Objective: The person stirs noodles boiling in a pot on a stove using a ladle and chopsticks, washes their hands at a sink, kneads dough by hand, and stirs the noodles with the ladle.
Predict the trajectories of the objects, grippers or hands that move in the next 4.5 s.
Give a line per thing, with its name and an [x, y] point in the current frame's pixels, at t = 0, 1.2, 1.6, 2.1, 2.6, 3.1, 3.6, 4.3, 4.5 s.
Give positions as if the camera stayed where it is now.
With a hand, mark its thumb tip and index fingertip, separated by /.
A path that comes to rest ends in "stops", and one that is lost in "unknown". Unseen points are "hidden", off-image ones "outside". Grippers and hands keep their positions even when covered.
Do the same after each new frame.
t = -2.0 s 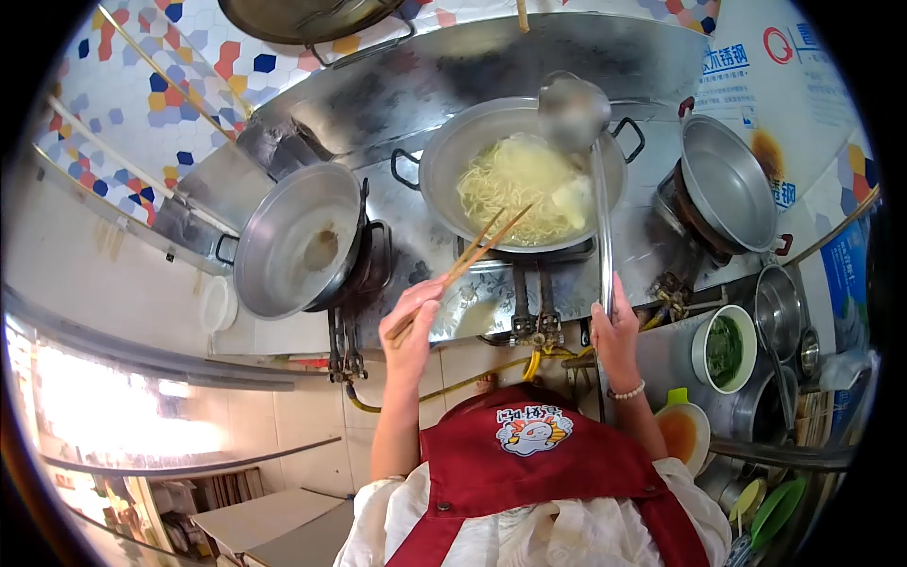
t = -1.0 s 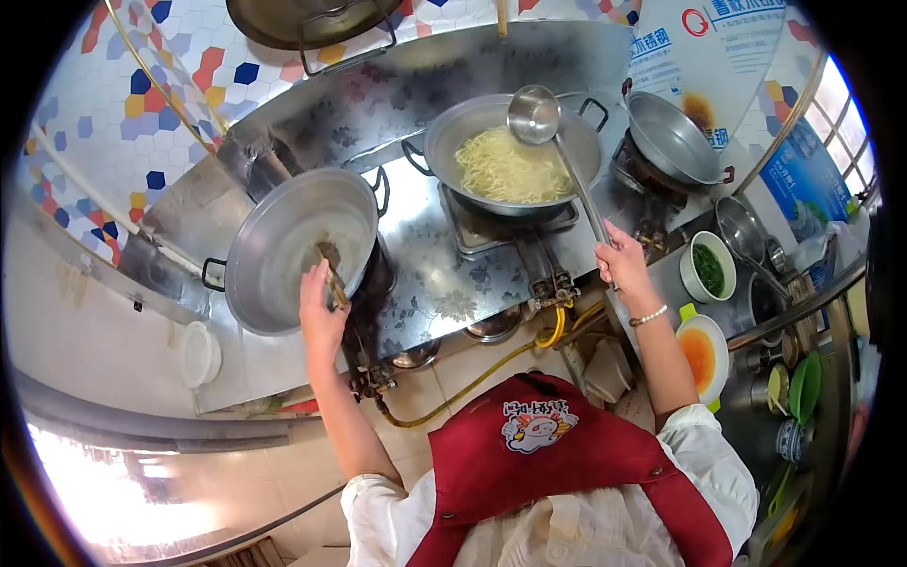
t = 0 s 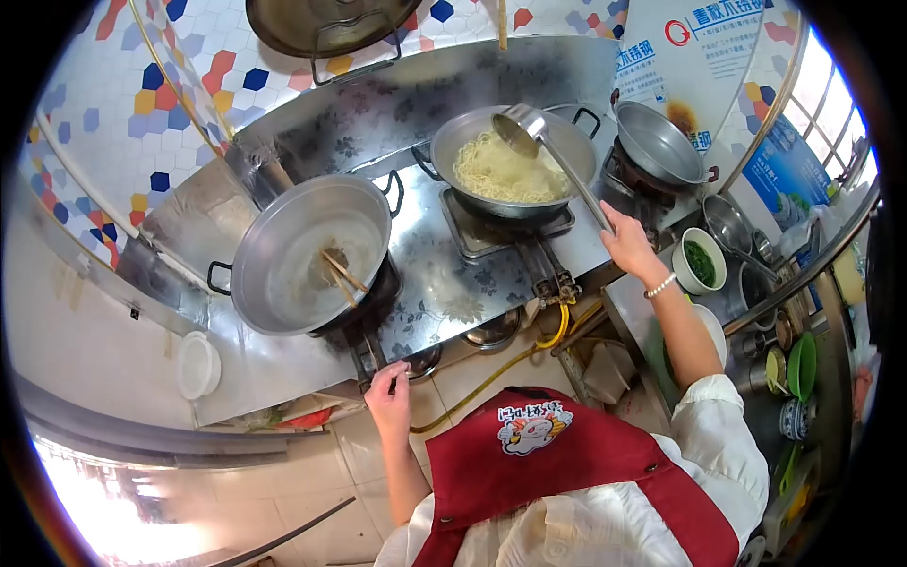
long steel ladle: [563, 163] [549, 180] [556, 195] [631, 160] [672, 165] [705, 184] stops
left hand: [402, 374]/[403, 367] [446, 378]/[450, 373] [470, 358]/[473, 354] [513, 335]/[515, 332] [570, 342]/[568, 343] [660, 348]/[672, 361] [737, 437]/[737, 460] [727, 484]/[724, 489] [728, 483]/[727, 486]
right hand: [604, 232]/[604, 200] [581, 225]/[573, 212] [600, 285]/[599, 252] [648, 247]/[648, 220] [687, 173]/[676, 171] [639, 382]/[649, 353] [715, 471]/[731, 453] [736, 528]/[734, 522] [718, 525]/[714, 521]

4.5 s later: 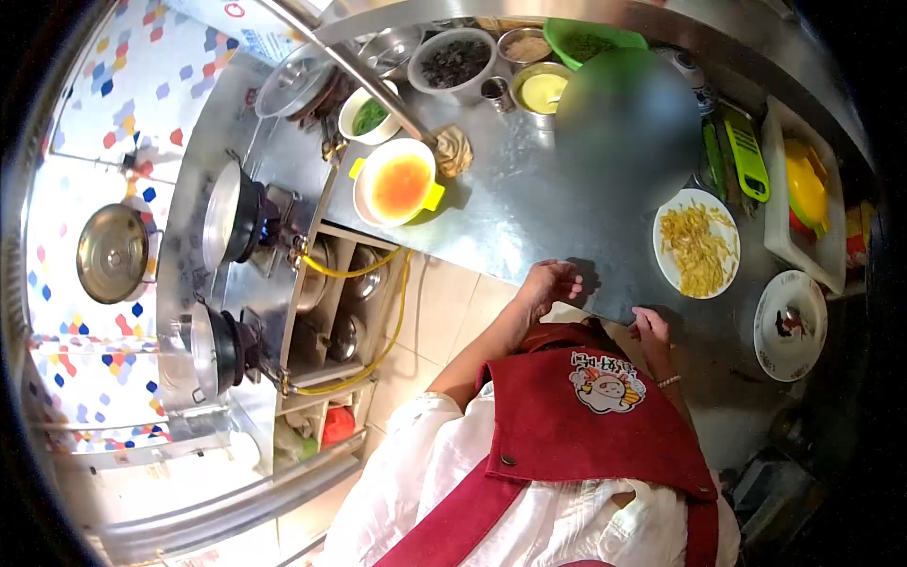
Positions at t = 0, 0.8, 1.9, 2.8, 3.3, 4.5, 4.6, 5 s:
beige dishcloth: [452, 149] [446, 146] [429, 130] [300, 200] [316, 178] [489, 265] [540, 253] [708, 329]
left hand: [566, 265]/[573, 268] [418, 287]/[426, 288] [406, 319]/[414, 317] [288, 201]/[289, 192] [320, 186]/[321, 169] [482, 279]/[490, 262] [533, 273]/[543, 253] [701, 355]/[721, 343]
right hand: [639, 312]/[633, 308] [446, 150]/[443, 134] [434, 127]/[428, 119] [314, 250]/[306, 226] [352, 258]/[351, 246] [571, 413]/[575, 407] [609, 436]/[606, 428] [699, 475]/[699, 464]

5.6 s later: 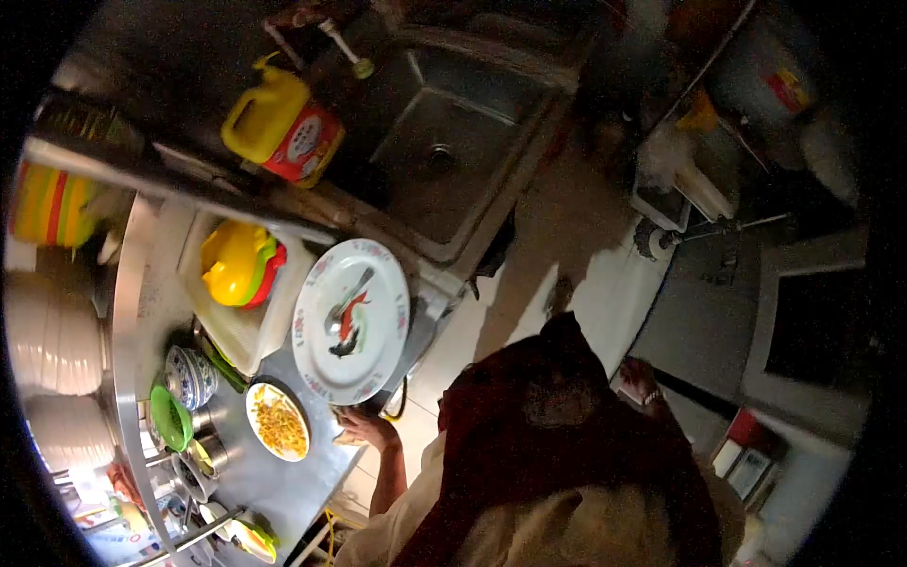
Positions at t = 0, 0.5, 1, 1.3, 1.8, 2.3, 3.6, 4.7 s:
beige dishcloth: [349, 430] [499, 167] [557, 34] [537, 23] [520, 17] outside [513, 22] [505, 22]
dark scouring pad: hidden hidden [511, 106] [470, 104] [371, 189] hidden hidden hidden
left hand: [367, 414]/[344, 406] [512, 168]/[499, 163] [496, 92]/[493, 96] [466, 104]/[458, 109] [378, 159]/[376, 166] [503, 15]/[488, 5] [511, 25]/[498, 16] [504, 25]/[492, 19]
right hand: [620, 361]/[625, 366] [583, 90]/[574, 87] [572, 29]/[566, 26] [546, 33]/[539, 34] [524, 31]/[516, 32] outside [520, 16]/[513, 22] [516, 13]/[510, 21]

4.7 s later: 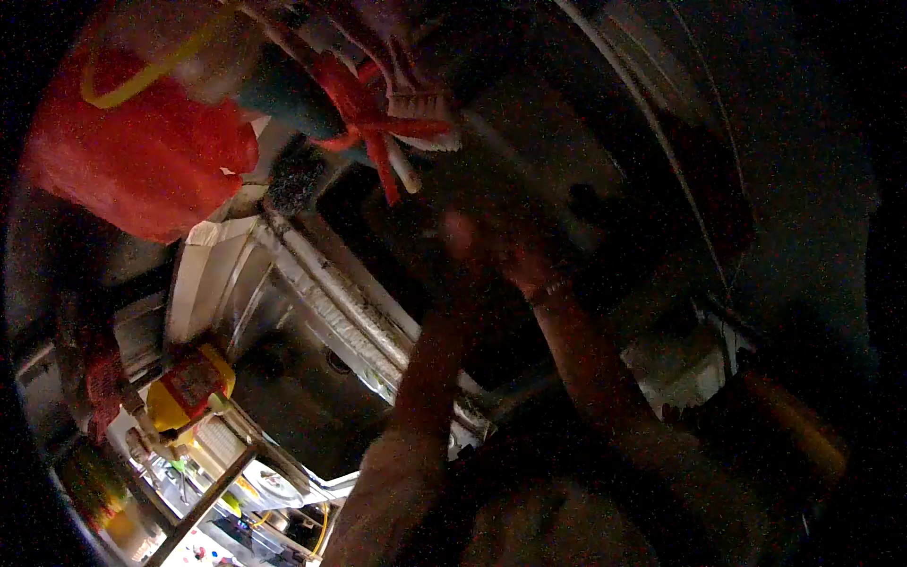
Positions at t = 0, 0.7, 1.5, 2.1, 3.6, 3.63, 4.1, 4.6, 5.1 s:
left hand: [482, 222]/[467, 197] [459, 193]/[442, 172] [518, 244]/[503, 222] [500, 223]/[483, 205] [532, 251]/[516, 236] [520, 241]/[504, 227] [535, 249]/[518, 235] [541, 246]/[525, 234] [525, 244]/[509, 236]
right hand: [516, 216]/[501, 208] [539, 218]/[522, 215] [519, 208]/[505, 203] [520, 216]/[507, 213] [530, 215]/[515, 214] [528, 216]/[512, 215] [534, 220]/[522, 218] stops

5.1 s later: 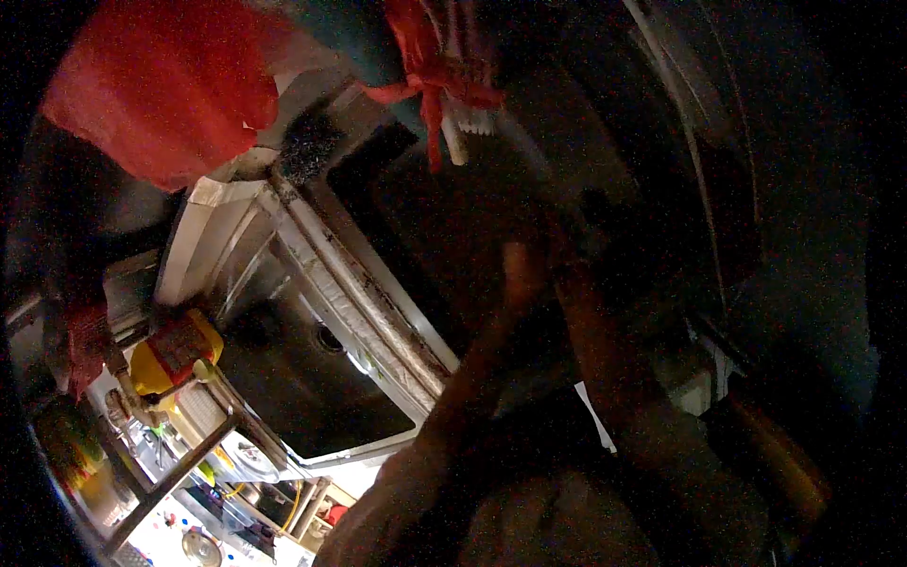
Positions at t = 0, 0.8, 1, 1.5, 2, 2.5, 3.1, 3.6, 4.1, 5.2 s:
beige dishcloth: hidden [495, 226] [504, 243] [477, 242] [506, 261] [473, 238] hidden hidden [484, 229] [505, 218]
left hand: [530, 232]/[514, 221] [544, 248]/[529, 241] [498, 214]/[483, 213] [411, 230]/[415, 213] [433, 264]/[424, 239] [397, 230]/[400, 212] [495, 217]/[485, 205] [496, 206]/[484, 195] [534, 244]/[516, 232] [552, 245]/[532, 236]
right hand: [538, 206]/[529, 204] [532, 206]/[521, 204] [519, 214]/[508, 209] [554, 230]/[547, 205] [560, 258]/[555, 219] [553, 218]/[543, 182] [553, 226]/[558, 207] [540, 220]/[516, 213] [542, 210]/[523, 202] [553, 196]/[532, 192]

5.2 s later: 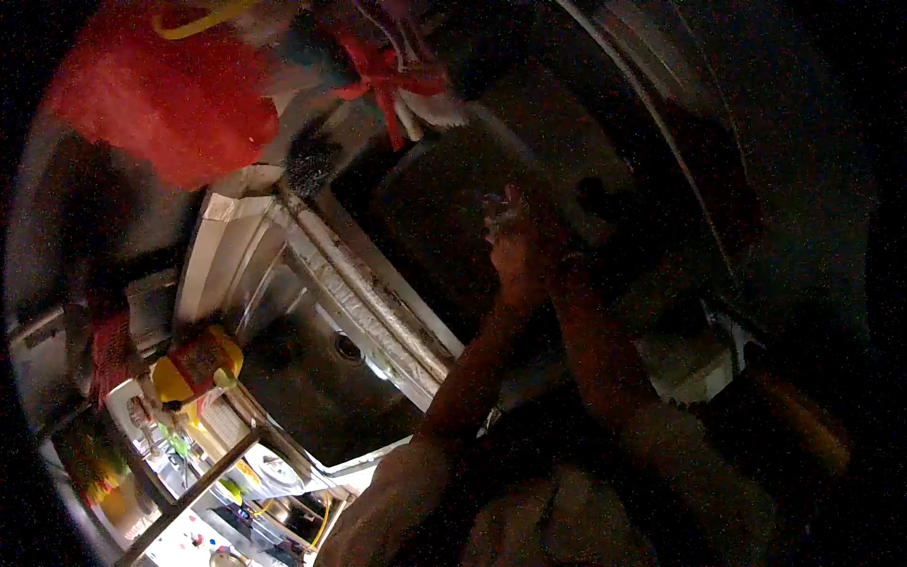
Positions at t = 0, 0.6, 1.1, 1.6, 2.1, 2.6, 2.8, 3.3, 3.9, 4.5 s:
left hand: [545, 232]/[526, 226] [509, 194]/[491, 189] [535, 221]/[512, 215] [499, 190]/[481, 186] [538, 206]/[516, 197] [496, 183]/[475, 174] [505, 190]/[484, 180] [494, 189]/[471, 178] [485, 186]/[464, 174] [506, 186]/[488, 172]
right hand: [541, 187]/[523, 186] [544, 192]/[523, 190] [540, 190]/[519, 188] [543, 203]/[532, 196] [548, 187]/[527, 186] [541, 188]/[526, 187] [546, 201]/[536, 201] [548, 191]/[525, 192] [532, 185]/[520, 184] [545, 202]/[537, 200]

